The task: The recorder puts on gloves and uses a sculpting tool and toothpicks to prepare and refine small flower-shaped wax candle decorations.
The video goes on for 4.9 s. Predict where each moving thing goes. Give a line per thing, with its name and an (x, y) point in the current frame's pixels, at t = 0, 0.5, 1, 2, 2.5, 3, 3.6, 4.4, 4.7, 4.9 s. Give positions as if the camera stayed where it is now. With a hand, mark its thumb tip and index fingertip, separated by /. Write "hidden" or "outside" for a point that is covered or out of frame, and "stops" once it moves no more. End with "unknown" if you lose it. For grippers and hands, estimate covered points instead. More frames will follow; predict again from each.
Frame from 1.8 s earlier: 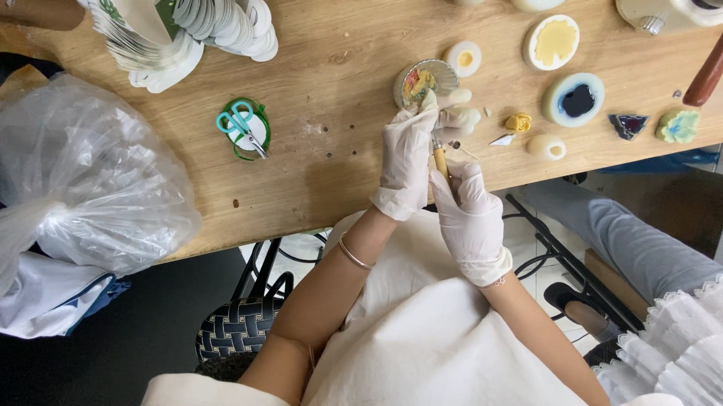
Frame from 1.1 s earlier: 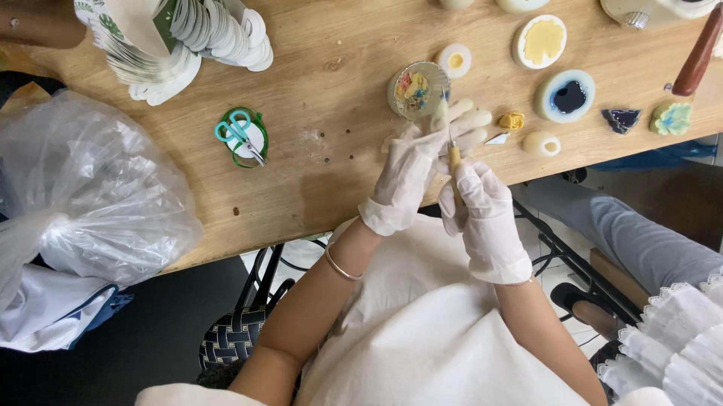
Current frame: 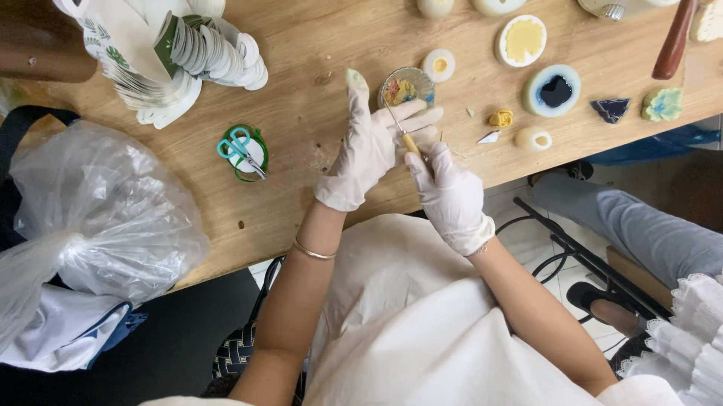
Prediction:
wooden-handled awl: (408, 140) (411, 140) (416, 148) (582, 198) (623, 170) (562, 108) (556, 106) (549, 103) stops
left hand: (346, 83)/(422, 105) (370, 96)/(441, 132) (376, 109)/(433, 148) (484, 162)/(471, 112) (513, 122)/(508, 78) (513, 116)/(503, 76) stops
right hand: (416, 160)/(429, 153) (415, 162)/(425, 150) (417, 167)/(427, 161) (566, 209)/(569, 199) (645, 183)/(650, 170) (579, 107)/(576, 100) (548, 107)/(555, 100) (542, 104)/(547, 96) stops

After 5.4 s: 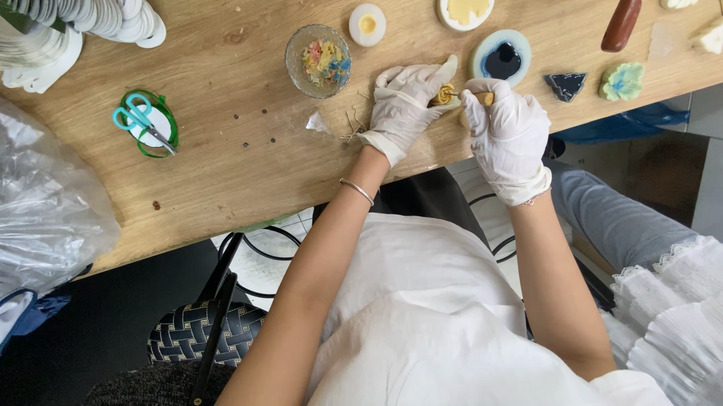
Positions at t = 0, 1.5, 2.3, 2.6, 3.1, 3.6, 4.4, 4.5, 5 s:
wooden-handled awl: (477, 97) (474, 173) hidden hidden (433, 173) (604, 169) (548, 171) (546, 171) (532, 163)
yellow wax rose: (444, 95) (451, 121) (483, 200) (477, 174) (424, 97) (399, 66) (448, 131) stops
left hand: (455, 108)/(453, 60) (406, 67)/(493, 79) (518, 215)/(522, 194) (517, 192)/(522, 179) (425, 54)/(437, 40) (429, 60)/(432, 57) (475, 146)/(479, 102) (475, 145)/(481, 100) (470, 142)/(477, 98)
right hand: (463, 95)/(472, 88) (474, 195)/(498, 172) (438, 209)/(448, 174) (460, 194)/(460, 170) (427, 203)/(428, 192) (599, 199)/(629, 187) (585, 191)/(602, 156) (579, 191)/(598, 157) (556, 181)/(571, 156)

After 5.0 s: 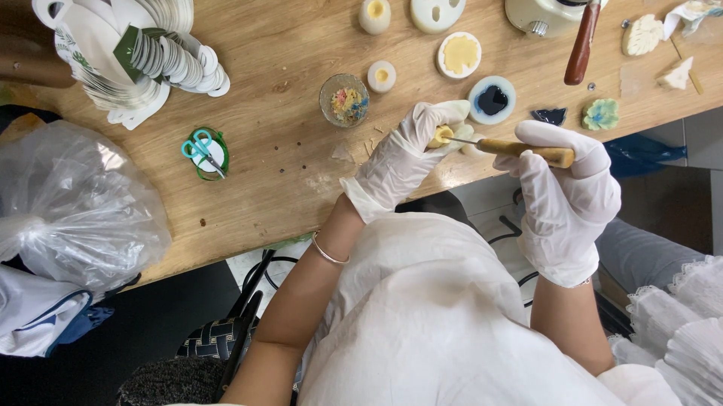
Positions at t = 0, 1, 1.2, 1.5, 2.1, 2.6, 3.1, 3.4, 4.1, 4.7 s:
wooden-handled awl: (506, 148) (480, 143) (479, 142) (475, 140) (469, 143) (469, 137) (457, 134) (457, 85) (416, 98) (416, 98)
yellow wax rose: (439, 136) (436, 150) (435, 151) (435, 157) (460, 186) (465, 171) (439, 192) (372, 162) (265, 107) (396, 154)
thin candle wick with metal tab: (404, 153) (404, 153) (404, 153) (404, 153) (404, 153) (404, 153) (404, 153) (405, 154) (408, 155) (478, 97)
left hand: (462, 146)/(463, 110) (436, 157)/(453, 120) (443, 163)/(449, 121) (450, 172)/(452, 129) (494, 164)/(497, 196) (493, 144)/(495, 175) (462, 164)/(469, 205) (370, 133)/(406, 154) (280, 103)/(295, 110) (420, 190)/(415, 133)
right hand: (526, 158)/(536, 139) (481, 143)/(481, 125) (476, 141)/(477, 125) (471, 132)/(468, 124) (476, 101)/(476, 117) (474, 109)/(464, 112) (466, 93)/(471, 107) (477, 86)/(481, 80) (423, 153)/(419, 142) (525, 88)/(522, 97)

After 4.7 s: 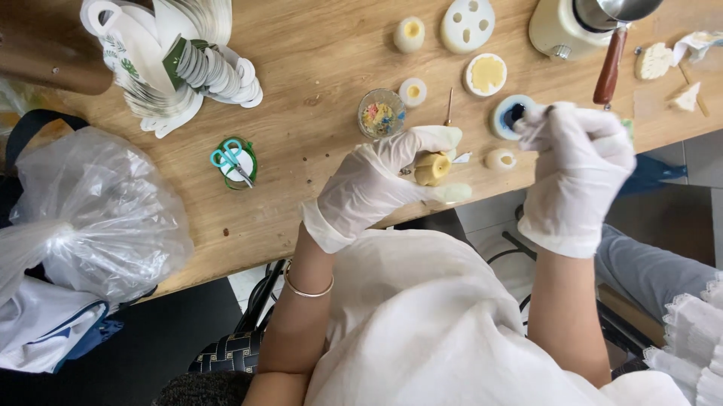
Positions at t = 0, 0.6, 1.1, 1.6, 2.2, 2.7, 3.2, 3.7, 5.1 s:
yellow wax rose: (432, 168) (465, 175) (467, 171) (434, 167) (449, 179) (448, 182) hidden hidden hidden
thin candle wick with metal tab: (535, 117) (538, 176) (534, 176) (562, 139) (519, 143) (519, 135) (512, 142) (498, 163) (464, 160)
left hand: (454, 202)/(450, 149) (487, 199)/(479, 139) (486, 196)/(477, 134) (473, 178)/(471, 138) (471, 148)/(485, 141) (470, 151)/(480, 140) (482, 159)/(486, 152) (459, 178)/(476, 151) (455, 136)/(457, 123)
right hand: (550, 112)/(547, 119) (537, 160)/(548, 156) (528, 154)/(546, 158) (565, 118)/(570, 121) (542, 117)/(562, 107) (535, 119)/(536, 109) (523, 125)/(539, 111) (491, 165)/(502, 149) (483, 151)/(473, 143)

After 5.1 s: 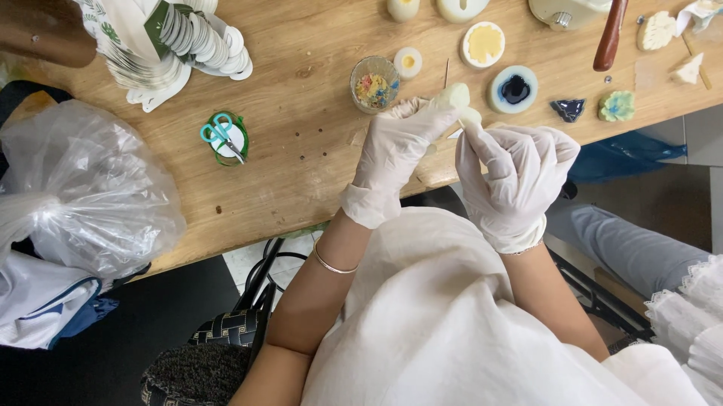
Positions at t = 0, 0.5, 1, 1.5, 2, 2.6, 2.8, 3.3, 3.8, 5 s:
thin candle wick with metal tab: (456, 133) (454, 126) (446, 128) hidden hidden (432, 109) (430, 107) (424, 102) (419, 97) (421, 111)
left hand: (449, 116)/(451, 103) (444, 115)/(444, 89) (437, 112)/(442, 89) (439, 104)/(443, 89) (435, 111)/(441, 85) (400, 72)/(397, 50) (419, 103)/(427, 80) (422, 97)/(413, 70) (395, 90)/(402, 72) (416, 96)/(430, 73)
right hand: (479, 130)/(468, 120) (468, 134)/(464, 137) (458, 139)/(453, 151) (446, 125)/(441, 133) (444, 129)/(441, 129) (433, 127)/(429, 128) (434, 122)/(429, 126) (424, 115)/(424, 115) (425, 115)/(419, 119) (435, 121)/(428, 129)

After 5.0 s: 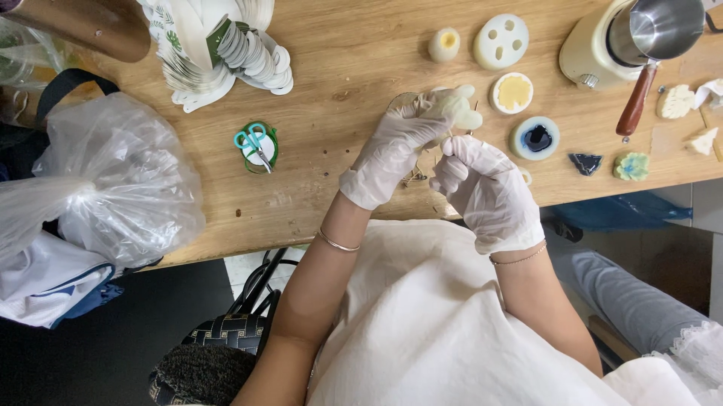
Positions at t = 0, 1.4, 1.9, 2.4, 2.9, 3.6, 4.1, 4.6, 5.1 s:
yellow wax rose: hidden (422, 127) (425, 128) (432, 115) (442, 128) (455, 145) (435, 133) (434, 119) (442, 119)
thin candle wick with metal tab: (450, 133) (447, 126) (455, 122) (461, 126) (467, 128) (474, 131) (485, 135) (454, 143) (449, 140)
left hand: (446, 118)/(461, 99) (435, 103)/(444, 85) (437, 95)/(457, 91) (414, 76)/(435, 55) (450, 116)/(466, 100) (457, 118)/(466, 94) (435, 92)/(452, 74) (422, 92)/(430, 51) (432, 96)/(431, 55)
right hand: (461, 144)/(453, 151) (461, 148)/(455, 135) (465, 139)/(460, 136) (468, 143)/(476, 137) (476, 137)/(485, 139) (482, 143)/(486, 138) (496, 152)/(496, 147) (470, 158)/(474, 162) (455, 151)/(463, 161)

